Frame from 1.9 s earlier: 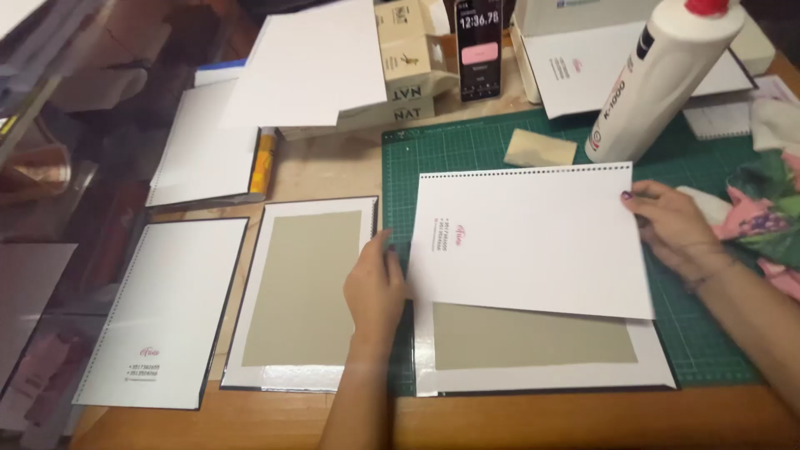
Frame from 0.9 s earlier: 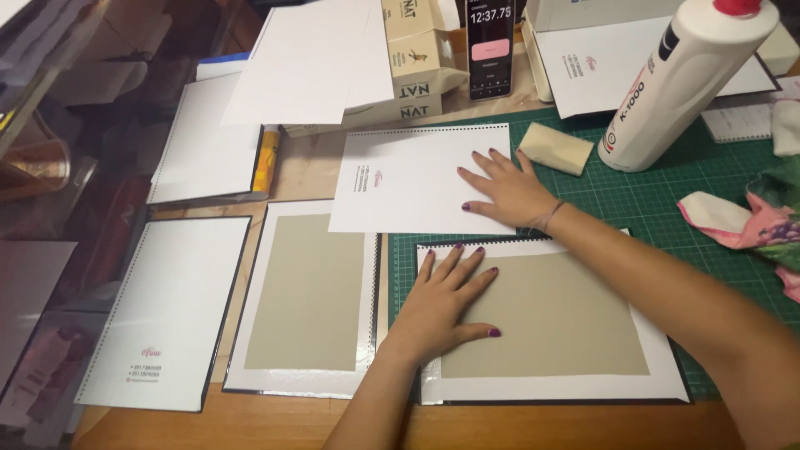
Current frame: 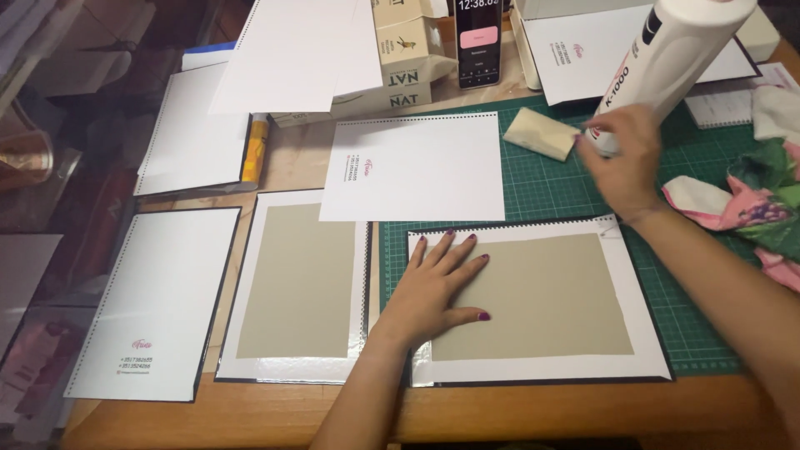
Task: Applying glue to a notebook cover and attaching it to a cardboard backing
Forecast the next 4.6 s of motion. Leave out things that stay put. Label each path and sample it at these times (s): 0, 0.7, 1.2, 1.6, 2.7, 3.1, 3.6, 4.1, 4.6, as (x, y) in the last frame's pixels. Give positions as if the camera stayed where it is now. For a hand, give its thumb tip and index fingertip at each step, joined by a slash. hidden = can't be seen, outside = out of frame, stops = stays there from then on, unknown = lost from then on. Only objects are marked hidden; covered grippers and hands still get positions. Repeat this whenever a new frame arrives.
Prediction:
white glue bottle with red nozzle: (662, 63) (644, 78) (542, 130) (524, 91) (450, 110) (445, 110) (443, 111) (451, 112) (479, 110)
left hand: (486, 316)/(486, 257) (486, 292)/(485, 248) (512, 218)/(498, 120) (504, 180)/(465, 80) (508, 321)/(517, 277) stops
right hand: (581, 133)/(588, 126) (599, 116)/(677, 64) (515, 126)/(517, 138) (545, 136)/(551, 89) (438, 117)/(445, 89) (433, 116)/(439, 91) (429, 118)/(440, 90) (438, 120)/(445, 91) (473, 131)/(475, 93)

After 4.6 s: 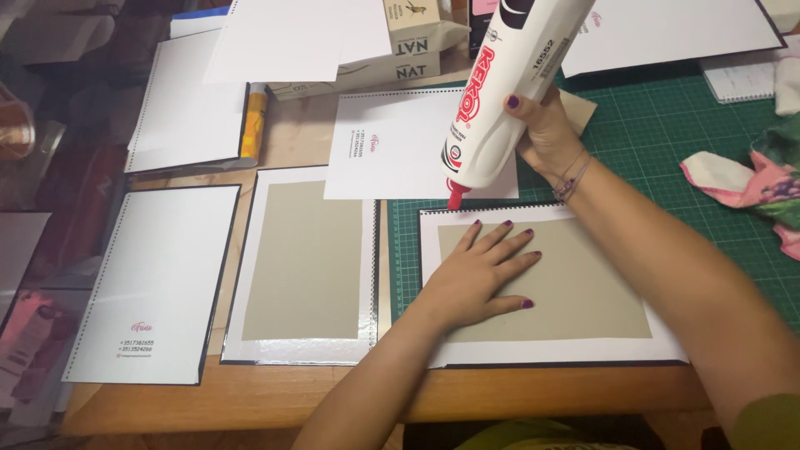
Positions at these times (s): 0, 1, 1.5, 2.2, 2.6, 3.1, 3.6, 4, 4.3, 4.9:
white glue bottle with red nozzle: (512, 77) (589, 80) (628, 79) (677, 79) (712, 82) (756, 83) (778, 89) (794, 78) (649, 79) (483, 95)
left hand: (529, 305)/(537, 254) (530, 304)/(537, 253) (530, 304)/(538, 254) (531, 303)/(539, 255) (531, 304)/(540, 255) (532, 307)/(540, 256) (531, 307)/(540, 256) (531, 307)/(539, 257) (470, 229)/(478, 230) (465, 167)/(442, 133)
right hand: (505, 101)/(504, 60) (581, 99)/(577, 58) (622, 96)/(624, 50) (673, 95)/(685, 47) (710, 93)/(720, 49) (758, 92)/(766, 48) (784, 94)/(798, 52) outside (682, 70)/(664, 42) (460, 121)/(477, 78)

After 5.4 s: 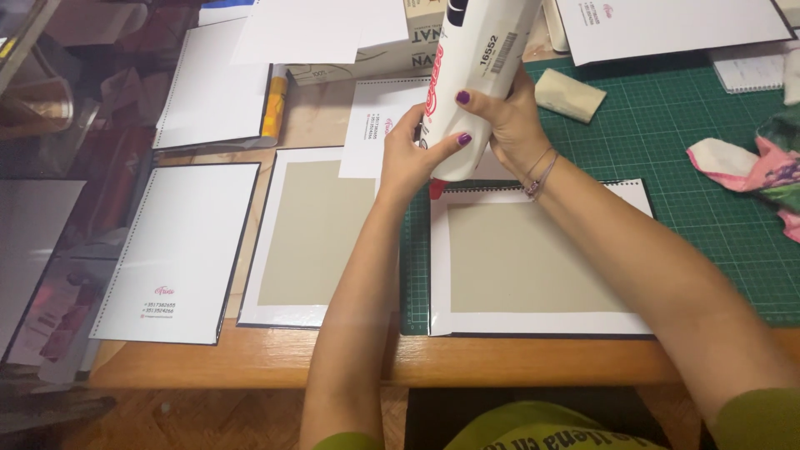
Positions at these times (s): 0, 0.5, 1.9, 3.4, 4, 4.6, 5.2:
white glue bottle with red nozzle: (478, 70) (510, 70) (709, 68) (790, 79) (779, 118) (780, 158) (734, 174)
left hand: (463, 136)/(445, 108) (494, 134)/(476, 106) (671, 132)/(643, 97) (759, 147)/(717, 116) (755, 192)/(705, 166) (766, 237)/(708, 215) (728, 250)/(682, 212)
right hand: (457, 95)/(475, 54) (493, 91)/(511, 50) (686, 82)/(718, 39) (766, 93)/outside (762, 134)/(785, 85) (761, 179)/(773, 124) (724, 194)/(740, 132)

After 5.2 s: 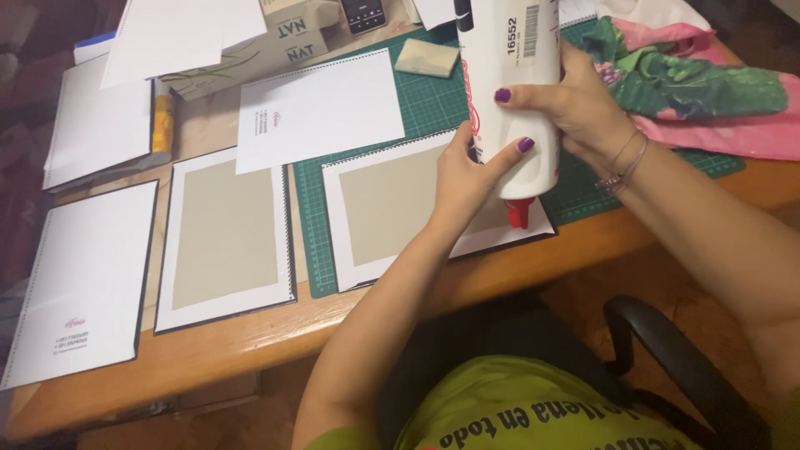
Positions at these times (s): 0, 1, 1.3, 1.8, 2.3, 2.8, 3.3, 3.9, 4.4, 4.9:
white glue bottle with red nozzle: (512, 81) (357, 125) (311, 145) (261, 171) (240, 161) (253, 116) (264, 73) (283, 52) (393, 35) (476, 32)
left hand: (523, 144)/(501, 128) (390, 180)/(374, 162) (349, 194)/(337, 178) (306, 213)/(291, 185) (285, 206)/(274, 185) (294, 164)/(283, 155) (296, 126)/(281, 116) (309, 110)/(292, 97) (339, 99)/(344, 43) (466, 64)/outside
right hand: (501, 96)/(510, 47) (352, 142)/(352, 91) (306, 161)/(302, 111) (256, 189)/(251, 133) (236, 176)/(233, 126) (245, 132)/(245, 85) (263, 90)/(265, 48) (286, 75)/(285, 35) outside/(386, 6) outside/(472, 14)

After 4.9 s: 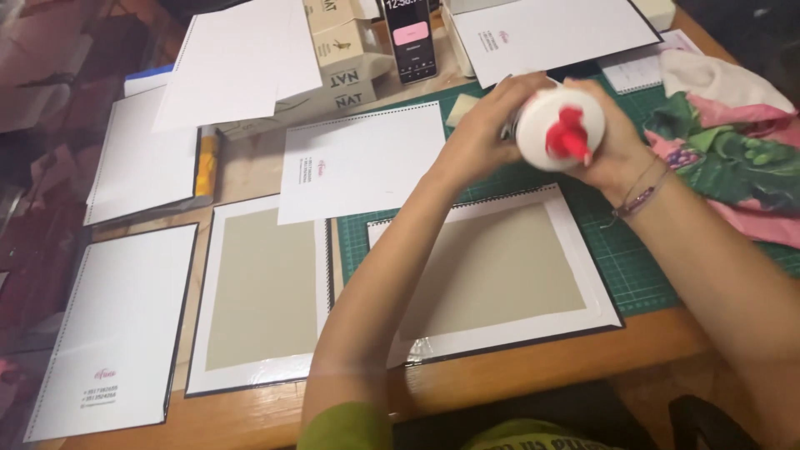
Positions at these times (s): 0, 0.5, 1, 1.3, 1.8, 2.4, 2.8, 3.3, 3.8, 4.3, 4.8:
white glue bottle with red nozzle: (554, 122) outside (567, 12) (522, 14) stops
notebook cover with gray cardboard center: (488, 270) (488, 270) (488, 270) (488, 270) (488, 270) (488, 270) (489, 258) (483, 211) (419, 149) (420, 191) (425, 206)
left hand: (536, 149)/(554, 89) (562, 38)/outside (562, 55)/(550, 2) (444, 114)/(435, 94) (375, 237)/(358, 207) (322, 242)/(325, 219) (329, 242)/(331, 218) (271, 230)/(300, 203) (387, 191)/(351, 177) (371, 211)/(324, 162) (374, 215)/(338, 164)
right hand: (567, 82)/(545, 97) (554, 31)/(572, 7) (572, 36)/(589, 16) (552, 120)/(552, 112) (579, 172)/(571, 153) (599, 168)/(600, 154) (581, 171)/(572, 147) (605, 146)/(608, 109) (553, 167)/(591, 113) (530, 107)/(501, 84) (512, 98)/(481, 74)

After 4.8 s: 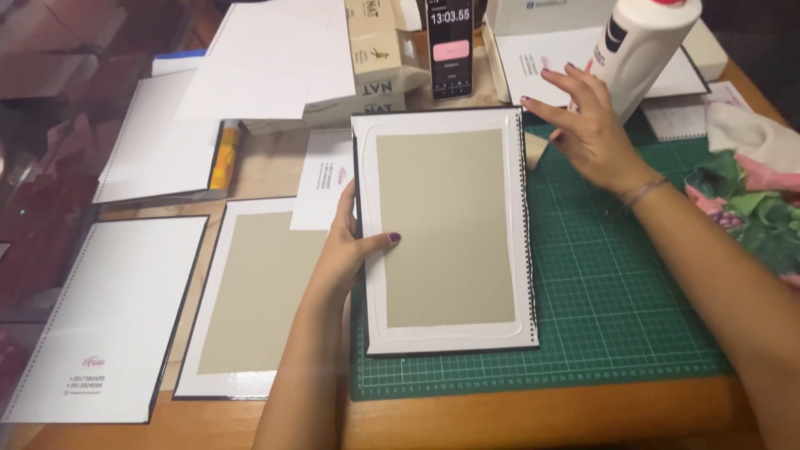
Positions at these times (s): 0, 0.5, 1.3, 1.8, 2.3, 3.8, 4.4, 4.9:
notebook cover with gray cardboard center: (445, 229) (443, 227) (440, 224) (442, 230) (441, 230) (438, 227) (434, 224) (428, 219)
left hand: (394, 236)/(363, 175) (392, 233)/(363, 171) (388, 233)/(357, 172) (389, 235)/(364, 173) (389, 236)/(361, 173) (388, 235)/(361, 173) (386, 234)/(358, 171) (379, 229)/(348, 167)
right hand: (558, 136)/(527, 104) (548, 139)/(520, 110) (556, 160)/(527, 130) (552, 157)/(521, 119) (522, 203)/(483, 174) (559, 227)/(522, 196) (559, 265)/(521, 230) (558, 289)/(517, 251)

